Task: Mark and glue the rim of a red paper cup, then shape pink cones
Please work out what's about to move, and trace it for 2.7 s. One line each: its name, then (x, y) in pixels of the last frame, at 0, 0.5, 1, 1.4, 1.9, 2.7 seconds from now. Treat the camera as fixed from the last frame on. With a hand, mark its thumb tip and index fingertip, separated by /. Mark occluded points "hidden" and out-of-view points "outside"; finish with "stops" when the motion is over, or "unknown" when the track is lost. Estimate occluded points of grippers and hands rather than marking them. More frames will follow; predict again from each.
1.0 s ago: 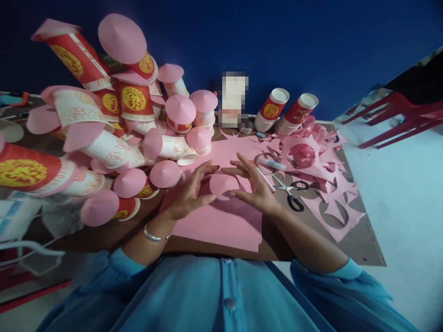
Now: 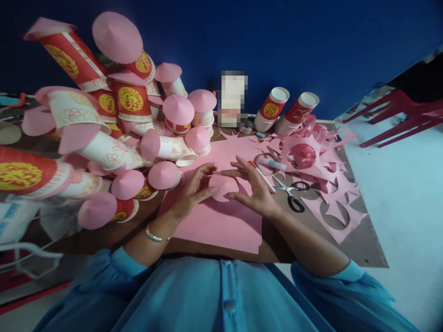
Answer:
left hand: (217, 187)/(214, 166) (215, 180)/(214, 167) (210, 185)/(216, 172) (213, 187)/(220, 176) (212, 187)/(218, 171) (225, 194)/(224, 167)
right hand: (227, 197)/(237, 155) (227, 195)/(236, 156) (224, 198)/(238, 159) (224, 198)/(237, 159) (224, 201)/(235, 160) (232, 188)/(240, 151)

